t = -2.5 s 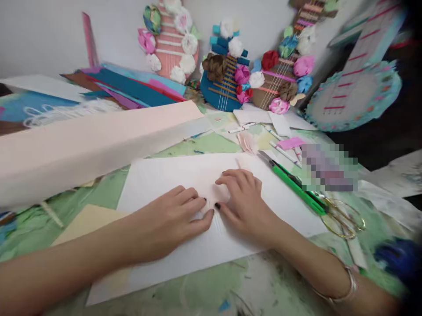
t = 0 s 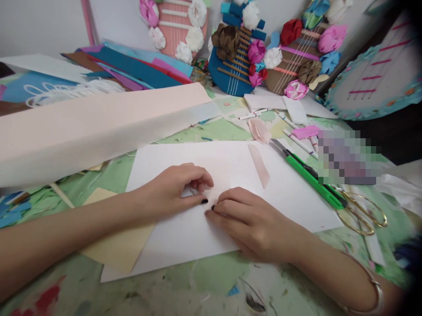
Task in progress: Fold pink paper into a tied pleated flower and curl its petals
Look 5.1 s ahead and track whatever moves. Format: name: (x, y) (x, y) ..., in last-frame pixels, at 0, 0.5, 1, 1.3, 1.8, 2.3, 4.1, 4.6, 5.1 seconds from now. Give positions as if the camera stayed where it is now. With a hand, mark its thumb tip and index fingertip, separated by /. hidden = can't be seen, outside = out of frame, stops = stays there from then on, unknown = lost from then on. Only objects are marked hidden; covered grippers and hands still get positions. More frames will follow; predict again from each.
small pale pink paper square: (214, 182) (215, 182) (214, 182) (213, 181) (213, 184) (214, 184) (225, 187) (226, 190) (222, 199)
left hand: (203, 194)/(210, 188) (205, 198)/(210, 186) (199, 182)/(201, 173) (193, 177)/(192, 178) (200, 210)/(210, 210) (199, 216)/(211, 217) (194, 218)/(208, 217) (202, 213)/(212, 204) (199, 205)/(204, 200)
right hand: (225, 224)/(208, 218) (225, 224)/(211, 223) (226, 224)/(206, 218) (226, 224)/(208, 220) (224, 201)/(221, 196) (224, 200)/(224, 203) unknown

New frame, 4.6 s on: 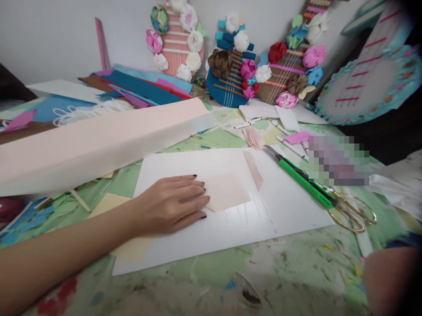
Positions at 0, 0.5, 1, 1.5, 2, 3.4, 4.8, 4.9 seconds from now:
small pale pink paper square: (222, 192) (219, 201) (215, 195) (212, 190) (211, 200) (208, 202) stops
left hand: (201, 213)/(210, 204) (199, 206)/(203, 201) (200, 221)/(213, 192) (197, 197)/(207, 201) (197, 216)/(206, 227) (200, 208)/(204, 216) (198, 205)/(204, 207) (199, 206)/(203, 207)

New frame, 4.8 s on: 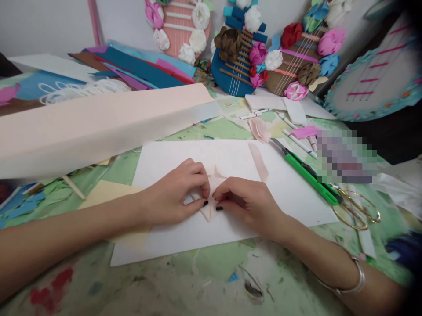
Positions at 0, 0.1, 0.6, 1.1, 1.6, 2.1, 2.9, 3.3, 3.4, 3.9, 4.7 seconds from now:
left hand: (201, 197)/(207, 200) (202, 198)/(206, 200) (200, 198)/(205, 200) (200, 201)/(201, 205) (204, 211)/(199, 205) (206, 213)/(200, 205) (204, 214)/(205, 213) (199, 225)/(213, 220) (200, 228)/(216, 220) (198, 268)/(213, 224) (207, 306)/(216, 226)
right hand: (223, 201)/(217, 202) (222, 201)/(217, 202) (223, 199)/(215, 204) (224, 200)/(210, 209) (224, 200)/(210, 209) (225, 199)/(212, 197) (226, 198)/(215, 199) (226, 199)/(214, 200) (225, 198)/(214, 201) (225, 198)/(216, 201) (238, 197)/(227, 174)

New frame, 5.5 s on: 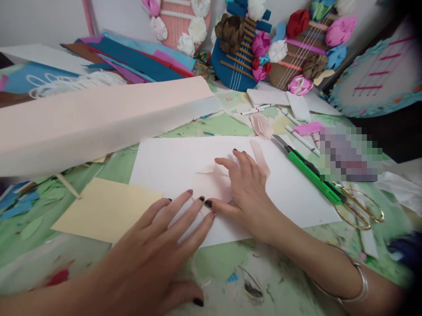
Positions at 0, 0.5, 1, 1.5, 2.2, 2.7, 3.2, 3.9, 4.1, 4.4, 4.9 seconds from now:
small pale pink paper square: (212, 187) (208, 187) (211, 187) (209, 187) (211, 183) (212, 191) (213, 192) (218, 189) (218, 189) (212, 169) (210, 178)
left hand: (202, 285)/(216, 221) (193, 275)/(211, 219) (197, 283)/(204, 215) (201, 284)/(198, 205) (205, 273)/(214, 221) (196, 201)/(194, 202) (198, 190)/(195, 182) (207, 175)/(202, 178) (206, 172)/(201, 175) (198, 157)/(193, 160) (199, 162)/(196, 160)
right hand: (212, 198)/(218, 162) (212, 197)/(218, 160) (212, 196)/(219, 160) (213, 196)/(219, 160) (215, 196)/(221, 159) (236, 182)/(229, 169) (231, 187)/(230, 179) (236, 179)/(235, 176) (244, 171)/(237, 169) (254, 178)/(242, 156) (241, 187)/(229, 174)

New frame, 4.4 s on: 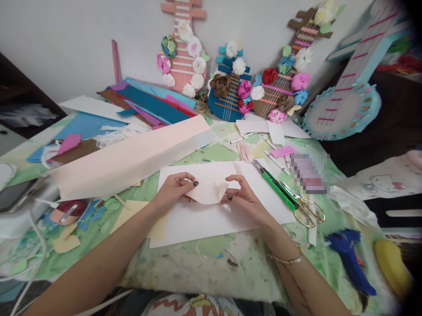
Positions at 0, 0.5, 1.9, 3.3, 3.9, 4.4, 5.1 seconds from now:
left hand: (199, 183)/(196, 184) (200, 186)/(198, 183) (202, 196)/(204, 198) (201, 195)/(202, 198) stops
right hand: (230, 196)/(225, 182) (224, 201)/(217, 192) (230, 195)/(223, 195) (225, 194)/(226, 197) stops

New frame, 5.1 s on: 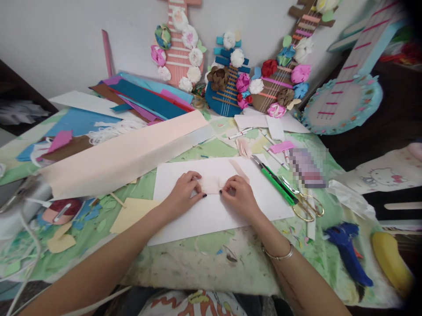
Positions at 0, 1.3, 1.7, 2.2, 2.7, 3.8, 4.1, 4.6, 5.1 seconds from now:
left hand: (202, 192)/(199, 194) (197, 192)/(202, 191) (202, 199)/(205, 197) (202, 203)/(212, 193) (201, 203)/(207, 196) (208, 189)/(203, 166) (202, 187)/(199, 166) (200, 184)/(196, 172) (205, 190)/(202, 184)
right hand: (225, 190)/(225, 194) (225, 192)/(218, 193) (223, 195)/(214, 196) (225, 198)/(213, 195) (228, 196)/(220, 198) (216, 192)/(215, 172) (217, 192)/(215, 172) (217, 193)/(216, 177) (216, 194)/(220, 171)

